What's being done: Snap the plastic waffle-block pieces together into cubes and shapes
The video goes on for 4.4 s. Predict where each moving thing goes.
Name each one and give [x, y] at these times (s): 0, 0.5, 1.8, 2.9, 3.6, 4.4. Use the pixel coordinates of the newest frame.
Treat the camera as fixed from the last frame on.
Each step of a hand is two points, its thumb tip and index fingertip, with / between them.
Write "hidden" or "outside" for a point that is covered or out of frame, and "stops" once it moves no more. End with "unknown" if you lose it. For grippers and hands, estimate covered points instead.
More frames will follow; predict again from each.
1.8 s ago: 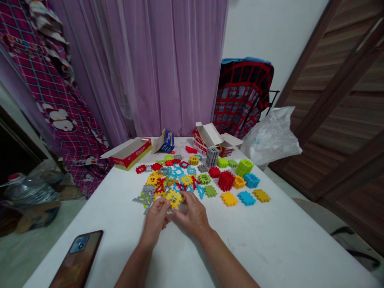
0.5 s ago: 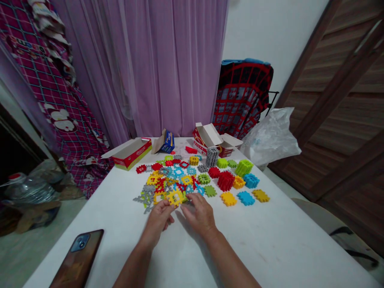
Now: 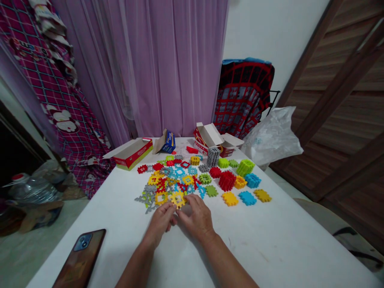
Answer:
yellow waffle-block piece: [178, 199] [213, 189] [240, 179] stops
left hand: [177, 204]/[176, 212] [177, 203]/[178, 203] [177, 205]/[175, 204] [179, 207]/[176, 205] [176, 202]/[173, 201] [140, 193]/[143, 196]
right hand: [182, 210]/[182, 199] [215, 199]/[220, 191] [242, 184]/[246, 180] [247, 188]/[241, 188] [251, 186]/[246, 186] [163, 205]/[161, 199]

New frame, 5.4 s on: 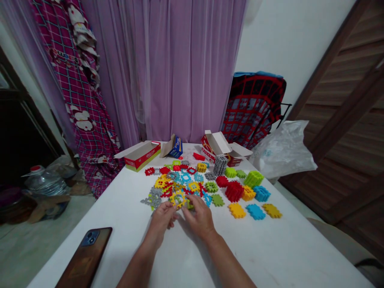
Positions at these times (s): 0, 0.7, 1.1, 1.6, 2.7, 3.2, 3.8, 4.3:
yellow waffle-block piece: [178, 199] [180, 203] [180, 205] [255, 190] [249, 189] stops
left hand: [178, 205]/[174, 207] [175, 201]/[173, 206] [176, 202]/[174, 207] [177, 202]/[176, 204] [180, 203]/[177, 206] [178, 203]/[174, 204] [162, 187]/[159, 182] [163, 184]/[160, 178]
right hand: [186, 208]/[184, 198] [185, 211]/[188, 201] [183, 213]/[187, 203] [257, 195]/[264, 195] [250, 195]/[255, 193] [261, 194]/[260, 192] [251, 194]/[249, 193] [250, 194]/[247, 193]

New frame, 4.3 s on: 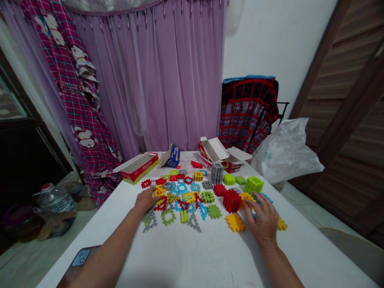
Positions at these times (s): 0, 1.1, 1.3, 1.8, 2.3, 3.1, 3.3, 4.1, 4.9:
yellow waffle-block piece: [159, 192] [203, 210] [202, 206] [235, 191] [247, 196] stops
yellow waffle-block piece: hidden [162, 189] [162, 189] [162, 189] [162, 189] [162, 189] [162, 189] [161, 190] [174, 196]
left hand: [159, 196]/[157, 189] [197, 209]/[196, 212] [196, 206]/[194, 212] [193, 207]/[192, 206] [178, 215]/[175, 211] [178, 216]/[175, 212] [178, 215]/[175, 212] [159, 194]/[154, 188] [170, 192]/[172, 207]
right hand: [246, 204]/[245, 202] [210, 209]/[207, 206] [206, 215]/[208, 204] [237, 200]/[242, 195] [251, 201]/[256, 199] [250, 202]/[256, 201] [257, 201]/[260, 198] [222, 209]/[218, 206] [215, 211]/[210, 203]

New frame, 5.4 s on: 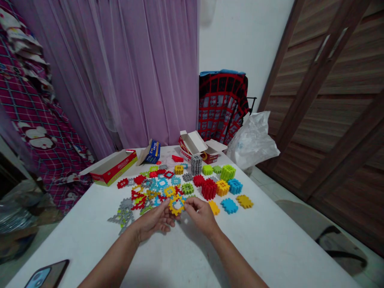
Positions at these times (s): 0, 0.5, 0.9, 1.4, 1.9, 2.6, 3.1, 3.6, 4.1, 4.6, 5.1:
yellow waffle-block piece: [177, 205] [180, 201] [182, 204] [227, 181] [224, 183] stops
left hand: [172, 199]/[177, 216] [179, 199]/[174, 201] [181, 198]/[178, 205] [170, 201]/[168, 199] [151, 211]/[148, 209] [152, 211]/[149, 209] [151, 212]/[149, 209] [151, 211]/[148, 208] [150, 214]/[152, 212] [148, 216]/[151, 216] [150, 216]/[152, 217]
right hand: [185, 205]/[184, 208] [186, 202]/[186, 207] [188, 216]/[185, 196] [227, 185]/[234, 181] [225, 190]/[231, 185] [223, 189]/[229, 185] [223, 189]/[229, 184] [256, 191]/[254, 186] [265, 204]/[263, 199] [247, 199]/[246, 193] [189, 211]/[184, 206]

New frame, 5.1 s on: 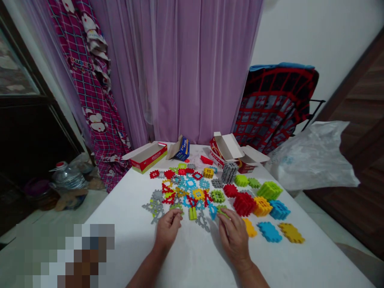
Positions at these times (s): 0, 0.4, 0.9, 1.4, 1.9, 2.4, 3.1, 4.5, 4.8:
yellow waffle-block window piece: [199, 194] [199, 194] [199, 194] [198, 193] [194, 193] [193, 195] [205, 217] [201, 205] [204, 207]
left hand: [180, 214]/[182, 215] [178, 211]/[179, 210] [184, 220]/[190, 214] [178, 212]/[181, 213] [176, 214]/[181, 211] [175, 213]/[181, 208] [200, 212]/[197, 211] [201, 210]/[196, 213] [204, 212]/[199, 216]
right hand: [222, 222]/[217, 215] [198, 214]/[195, 209] [203, 209]/[199, 204] [196, 199]/[197, 194] [195, 194]/[196, 195] [189, 199]/[193, 191] [207, 200]/[198, 216] [209, 216]/[210, 207] [206, 218]/[209, 206]

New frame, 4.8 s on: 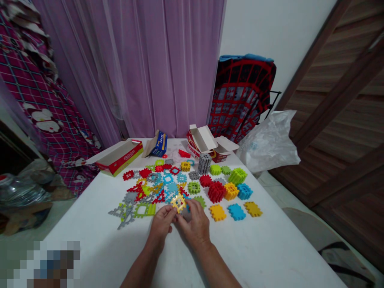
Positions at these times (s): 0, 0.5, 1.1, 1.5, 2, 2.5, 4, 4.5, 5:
yellow waffle-block window piece: [179, 203] [222, 193] [231, 186] stops
blue waffle-block piece: [170, 197] [170, 197] [170, 197] [170, 197] [170, 197] [170, 197] [170, 197] [166, 202] [177, 202]
left hand: [178, 208]/[175, 212] [169, 211]/[166, 210] [172, 217]/[168, 213] [171, 217]/[168, 213] [171, 216]/[168, 213] [171, 215]/[169, 212] [162, 202]/[164, 200] [162, 198]/[164, 202] [172, 208]/[169, 207]
right hand: [181, 213]/[184, 201] [220, 201]/[227, 198] [233, 192]/[237, 189] [233, 193]/[236, 190] [232, 193]/[236, 189] [208, 201]/[206, 203] [181, 204]/[178, 205] [181, 203]/[179, 198] [183, 202]/[183, 203]

